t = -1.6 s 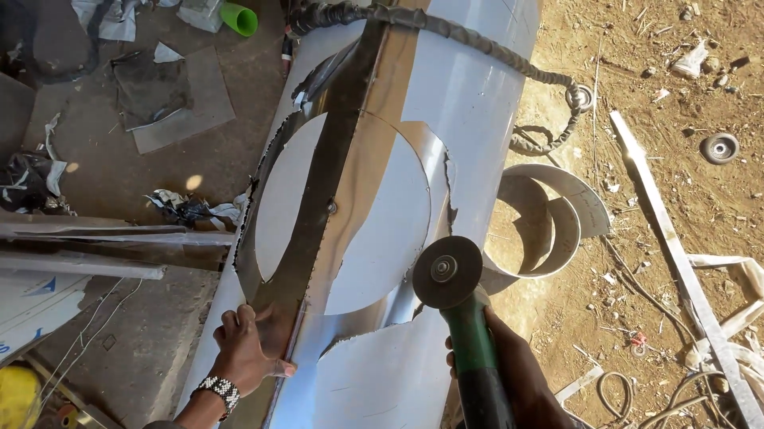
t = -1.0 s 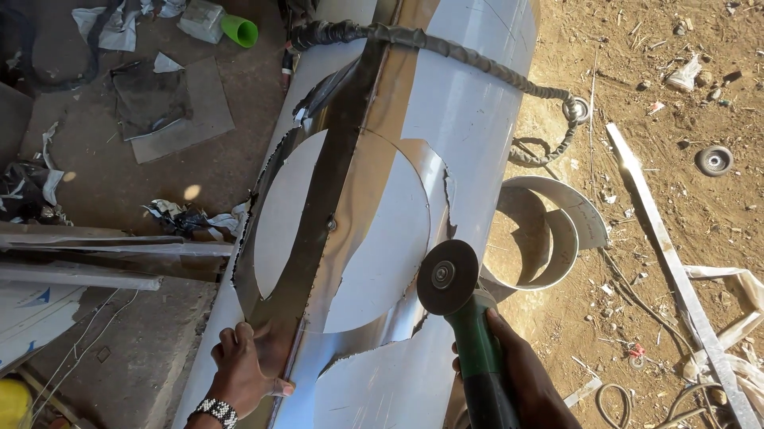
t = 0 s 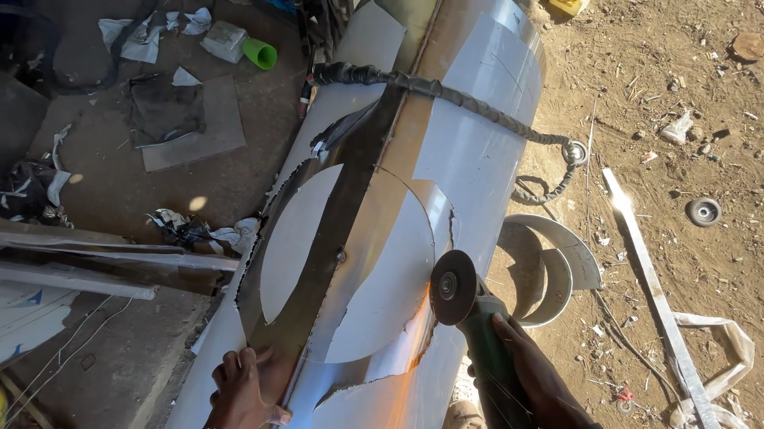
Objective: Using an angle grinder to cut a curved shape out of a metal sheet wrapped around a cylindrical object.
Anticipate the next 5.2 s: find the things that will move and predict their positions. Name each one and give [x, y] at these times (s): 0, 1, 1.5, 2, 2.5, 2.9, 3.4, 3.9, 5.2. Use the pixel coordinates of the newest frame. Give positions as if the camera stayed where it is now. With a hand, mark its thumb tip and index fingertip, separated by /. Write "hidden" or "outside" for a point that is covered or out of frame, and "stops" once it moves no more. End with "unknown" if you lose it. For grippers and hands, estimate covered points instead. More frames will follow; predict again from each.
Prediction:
green and black angle grinder: [483, 341] [483, 341] [488, 316] [490, 300] [495, 276] [494, 249] [478, 224] [478, 202] [497, 299]
right hand: [498, 314]/[480, 321] [496, 320]/[475, 335] [497, 290]/[482, 289] [492, 270]/[480, 265] [482, 236]/[470, 241] [477, 213]/[468, 215] [456, 189]/[446, 188] [441, 164]/[435, 158] [506, 264]/[475, 295]

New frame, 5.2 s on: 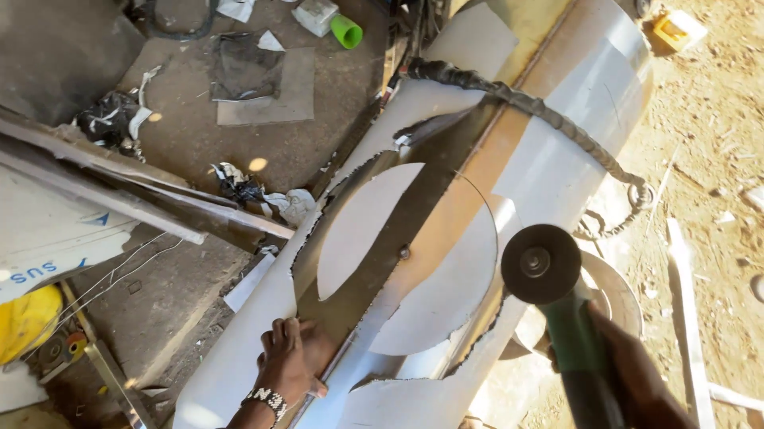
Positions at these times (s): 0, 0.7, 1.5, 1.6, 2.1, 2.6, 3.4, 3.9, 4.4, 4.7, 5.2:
green and black angle grinder: [573, 334] [536, 417] [531, 400] [531, 400] [541, 380] [550, 362] [572, 325] [584, 295] [585, 261] [580, 244] [559, 202]
left hand: [325, 399]/[300, 333] [323, 399]/[293, 316] [322, 394]/[293, 315] [323, 396]/[295, 318] [323, 392]/[293, 320] [296, 326]/[295, 317] [306, 333]/[295, 319] [328, 384]/[296, 315] [333, 400]/[300, 317] [334, 406]/[298, 321] [336, 417]/[300, 329]
right hand: [591, 302]/[547, 323] [568, 391]/[527, 400] [555, 377]/[522, 389] [555, 376]/[522, 388] [561, 358]/[534, 354] [566, 340]/[544, 340] [581, 295]/[560, 282] [576, 250]/[555, 241] [571, 218]/[553, 209] [561, 205]/[542, 195] [529, 174]/[527, 139]

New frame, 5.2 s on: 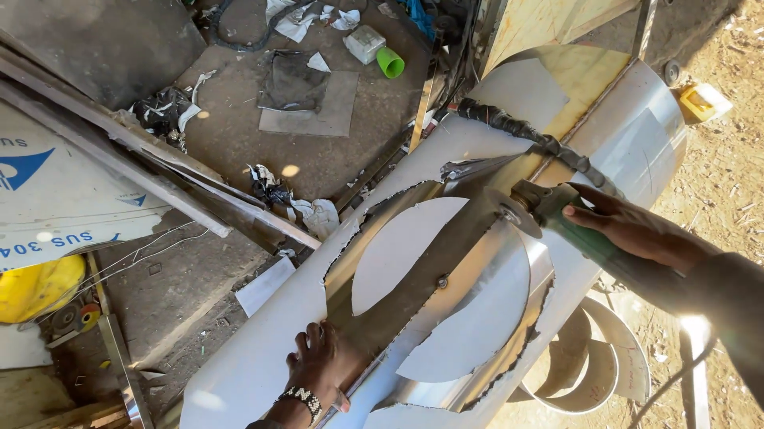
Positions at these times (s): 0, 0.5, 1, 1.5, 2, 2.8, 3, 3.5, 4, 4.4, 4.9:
green and black angle grinder: [591, 242] [631, 368] [610, 357] [608, 326] [605, 300] [596, 268] [608, 306] [613, 355] [610, 350] [608, 324] [607, 318]
left hand: [348, 419]/[324, 328] [342, 400]/[318, 314] [342, 400]/[318, 312] [341, 402]/[320, 314] [343, 405]/[318, 313] [341, 403]/[316, 315] [340, 405]/[317, 313] [338, 404]/[321, 317] [340, 401]/[319, 313] [339, 405]/[325, 322] [338, 405]/[326, 322]
right hand: [567, 212]/[565, 181] [638, 329]/[610, 346] [615, 318]/[595, 305] [605, 287]/[583, 274] [598, 262]/[584, 244] [587, 234]/[571, 211] [610, 271]/[591, 276] [624, 318]/[594, 339] [610, 313]/[589, 309] [605, 285]/[587, 275] [612, 285]/[595, 280]

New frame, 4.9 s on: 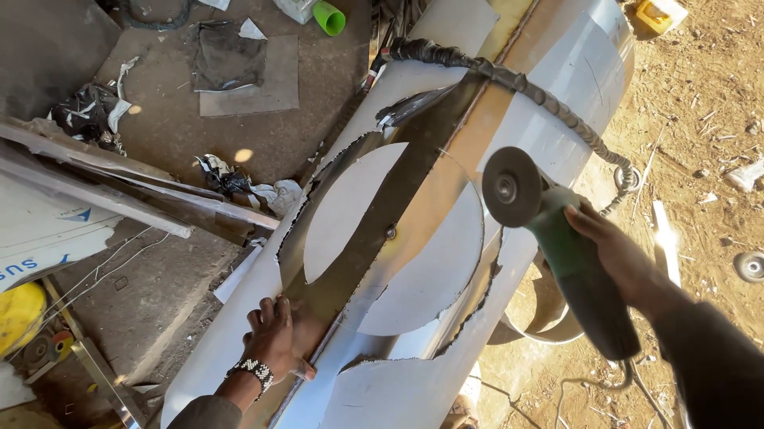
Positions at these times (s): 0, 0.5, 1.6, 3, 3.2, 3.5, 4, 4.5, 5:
green and black angle grinder: [565, 248] [514, 403] outside outside outside [467, 426] [471, 425] [480, 417] [481, 418]
left hand: [315, 386]/[289, 305] [314, 383]/[292, 313] [303, 347]/[275, 303] stops
right hand: [565, 212]/[549, 210] [537, 380]/[493, 404] [481, 410]/[439, 416] [485, 403]/[443, 409] [486, 399]/[447, 407] [491, 399]/[448, 404] [493, 393]/[455, 404] [505, 396]/[458, 401] [508, 396]/[462, 406]

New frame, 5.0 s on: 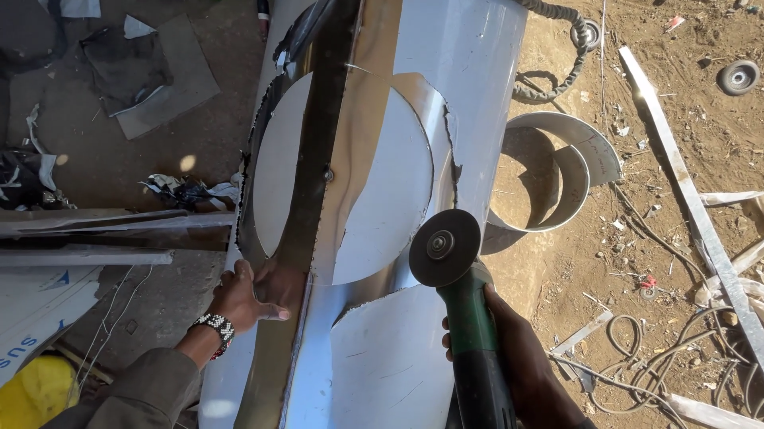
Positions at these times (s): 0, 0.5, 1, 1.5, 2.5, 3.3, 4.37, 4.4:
green and black angle grinder: [467, 316] [465, 323] [460, 322] [460, 314] [460, 309] [462, 300] [470, 287] [469, 286]
right hand: [488, 284]/[446, 311] [484, 288]/[442, 314] [476, 289]/[437, 313] [475, 284]/[438, 309] [476, 279]/[439, 306] [482, 269]/[442, 296] [498, 246]/[463, 275] [499, 245]/[465, 274]

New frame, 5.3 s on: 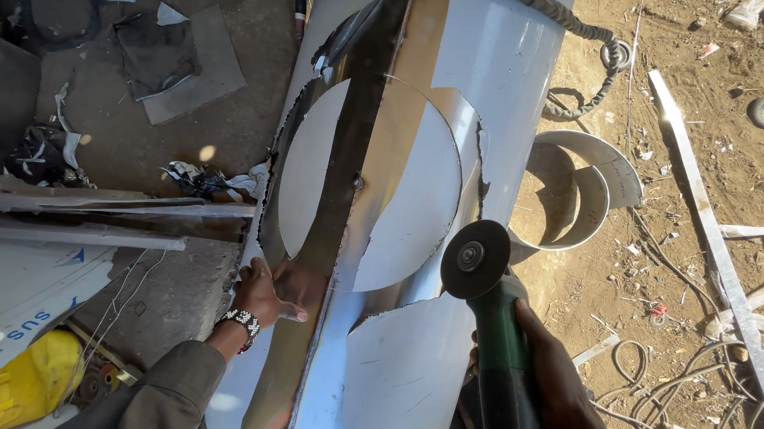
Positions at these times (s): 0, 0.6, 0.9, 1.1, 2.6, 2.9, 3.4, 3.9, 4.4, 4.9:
green and black angle grinder: [498, 327] [478, 332] [481, 329] [483, 320] [491, 303] [493, 302] [528, 306] [492, 334] [490, 322] [491, 305]
right hand: [521, 300]/[495, 303] [501, 302]/[462, 320] [500, 299]/[456, 324] [506, 295]/[460, 319] [510, 268]/[480, 288] [517, 272]/[490, 288] [547, 269]/[511, 292] [515, 300]/[484, 317] [512, 288]/[483, 304] [512, 277]/[484, 288]

